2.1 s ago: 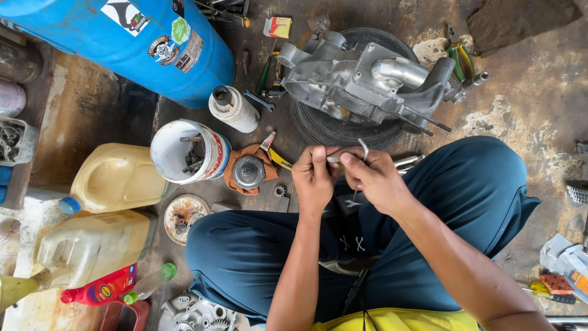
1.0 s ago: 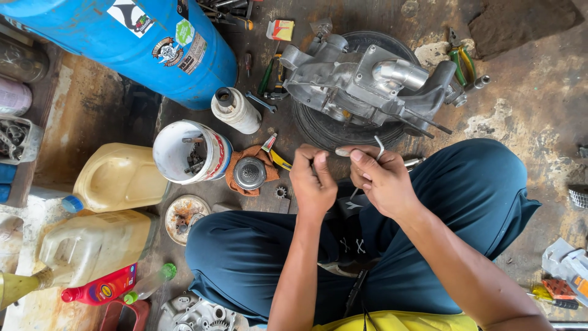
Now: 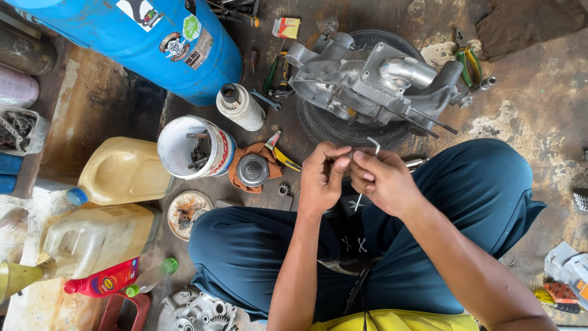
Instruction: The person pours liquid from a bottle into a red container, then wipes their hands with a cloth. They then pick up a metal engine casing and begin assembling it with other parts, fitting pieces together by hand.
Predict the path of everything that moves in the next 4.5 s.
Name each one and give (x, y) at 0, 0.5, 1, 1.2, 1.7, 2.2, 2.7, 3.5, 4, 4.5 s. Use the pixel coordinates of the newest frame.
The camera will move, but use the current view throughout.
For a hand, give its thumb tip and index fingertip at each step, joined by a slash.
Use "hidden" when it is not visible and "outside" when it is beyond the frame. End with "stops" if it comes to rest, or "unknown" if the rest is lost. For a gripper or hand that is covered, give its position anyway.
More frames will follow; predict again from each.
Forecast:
silver L-shaped hex key: (368, 174) (361, 173) (303, 136) (301, 136) (297, 136) (293, 135) (293, 135) (293, 135) hidden hidden
clear plastic squirt bottle with green cap: (153, 277) (153, 277) (153, 277) (153, 277) (153, 277) (153, 277) (153, 277) (153, 277) outside outside
left hand: (345, 156)/(350, 149) (324, 140)/(335, 155) (272, 129)/(281, 129) (274, 129)/(280, 136) (222, 108)/(218, 110) (10, 300)/(0, 309) outside (121, 294)/(90, 311) outside outside
right hand: (358, 155)/(345, 152) (347, 153)/(342, 164) (309, 143)/(309, 139) (313, 155)/(314, 153) (269, 123)/(279, 133) (131, 188)/(150, 206) (113, 282)/(113, 300) (66, 277)/(66, 282) (59, 314)/(64, 321) outside

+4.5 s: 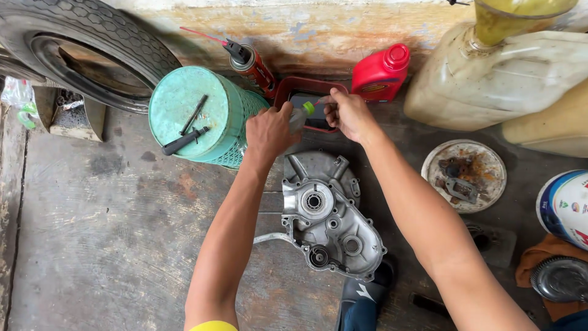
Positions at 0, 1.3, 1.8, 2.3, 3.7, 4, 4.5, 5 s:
left hand: (299, 133)/(285, 114) (301, 139)/(281, 125) (300, 139)/(283, 126) (295, 141)/(283, 127) (294, 137)/(281, 123) stops
right hand: (333, 89)/(323, 100) (318, 109)/(322, 108) (318, 108)/(319, 108) (318, 103)/(313, 111) (319, 105)/(316, 107) (318, 106)/(313, 109) (316, 99)/(318, 108) (320, 94)/(318, 106)

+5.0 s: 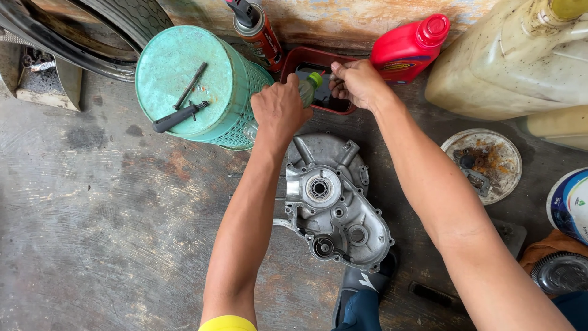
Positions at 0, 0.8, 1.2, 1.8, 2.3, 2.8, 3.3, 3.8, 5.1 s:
clear plastic squirt bottle with green cap: (293, 101) (296, 97) (294, 88) (293, 88) (293, 88) (294, 88) (294, 95) (296, 99) (283, 78)
left hand: (302, 109)/(288, 93) (303, 106)/(290, 88) (306, 99)/(286, 80) (305, 98)/(285, 78) (303, 97)/(285, 76) (302, 97)/(284, 76) (302, 106)/(285, 86) (300, 111)/(287, 93) (302, 82)/(276, 59)
right hand: (334, 64)/(332, 78) (321, 64)/(325, 76) (329, 61)/(327, 75) (327, 63)/(327, 70) (326, 72)/(323, 70) (324, 64)/(320, 77) (338, 47)/(319, 73) (337, 44)/(318, 74) (313, 85)/(318, 84)

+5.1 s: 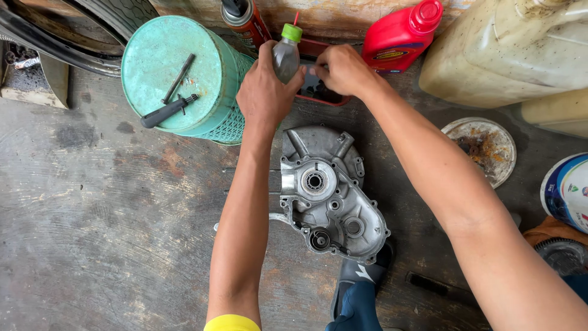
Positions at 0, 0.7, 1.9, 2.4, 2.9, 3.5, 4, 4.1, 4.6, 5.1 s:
clear plastic squirt bottle with green cap: (282, 66) (279, 58) (483, 165) (497, 172) stops
orange cloth: (551, 234) (551, 234) (551, 234) (551, 234) (551, 234) (551, 234) (551, 234) (549, 211) outside outside
round metal clutch gear: (560, 258) (560, 258) (560, 258) (560, 258) outside outside outside outside outside outside
left hand: (302, 69)/(274, 46) (308, 52)/(262, 24) (496, 180)/(479, 137) outside outside outside outside outside outside outside
right hand: (314, 71)/(320, 71) (336, 92)/(320, 65) outside outside outside outside outside outside outside outside

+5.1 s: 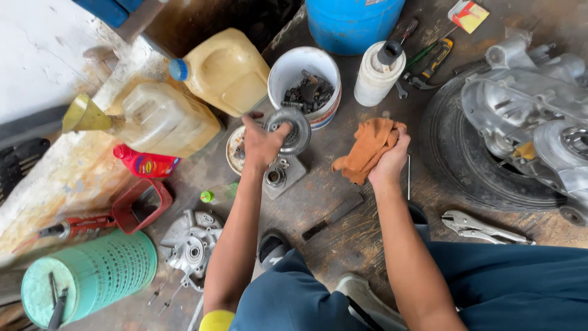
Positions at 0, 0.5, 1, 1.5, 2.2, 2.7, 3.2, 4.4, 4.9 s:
orange cloth: (369, 149) (362, 149) (395, 149) (392, 152) (387, 154) (387, 153) (373, 147) (317, 132) (319, 120)
round metal clutch gear: (288, 131) (291, 150) (325, 157) (329, 153) (327, 155) (329, 154) (322, 163) stops
left hand: (293, 125)/(264, 117) (295, 144)/(271, 135) (330, 152)/(310, 140) (335, 150)/(314, 138) (337, 156)/(320, 138) (334, 156)/(321, 138) (335, 158)/(316, 177) (350, 134)/(350, 144) (348, 133)/(353, 148)
right hand: (400, 126)/(387, 122) (385, 121)/(377, 122) (434, 123)/(421, 117) (421, 128)/(418, 127) (415, 130)/(410, 128) (415, 127)/(409, 124) (398, 116)/(391, 116) (314, 213)/(314, 171) (318, 204)/(318, 168)

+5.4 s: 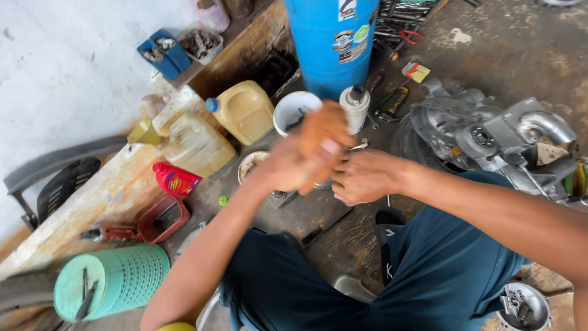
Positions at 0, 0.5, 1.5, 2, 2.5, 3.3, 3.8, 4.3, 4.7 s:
orange cloth: (325, 135) (331, 161) (325, 138) (307, 156) (309, 148) (297, 167) (296, 160) (336, 154) (344, 174)
left hand: (329, 146)/(336, 144) (349, 135)/(349, 147) (345, 131)/(315, 116) (275, 123)/(307, 122) (323, 139)/(313, 137) (249, 142)/(272, 138) (252, 133)/(277, 129) (328, 146)/(348, 152) (332, 149)/(348, 167)
right hand: (341, 196)/(347, 183) (324, 222)/(323, 207) (375, 147)/(332, 134) (371, 134)/(317, 137) (324, 189)/(311, 159) (332, 176)/(308, 155) (344, 179)/(319, 161) (349, 195)/(354, 194) (348, 218)/(354, 212)

